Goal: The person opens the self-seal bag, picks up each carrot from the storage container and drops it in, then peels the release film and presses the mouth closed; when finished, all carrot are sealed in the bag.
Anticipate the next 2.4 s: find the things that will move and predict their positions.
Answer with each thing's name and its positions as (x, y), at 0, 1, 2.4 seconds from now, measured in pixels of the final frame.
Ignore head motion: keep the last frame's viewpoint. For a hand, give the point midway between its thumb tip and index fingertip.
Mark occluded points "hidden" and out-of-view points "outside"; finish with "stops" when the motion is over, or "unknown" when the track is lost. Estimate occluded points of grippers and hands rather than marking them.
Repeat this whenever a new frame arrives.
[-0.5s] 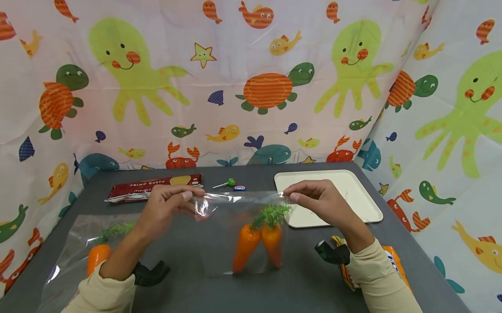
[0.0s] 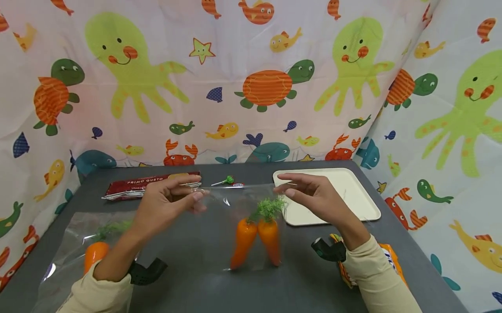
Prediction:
clear self-seal bag with two carrots: (243, 228) (239, 228) (206, 239)
left hand: (205, 189) (219, 186) (186, 187)
right hand: (284, 185) (262, 191) (236, 193)

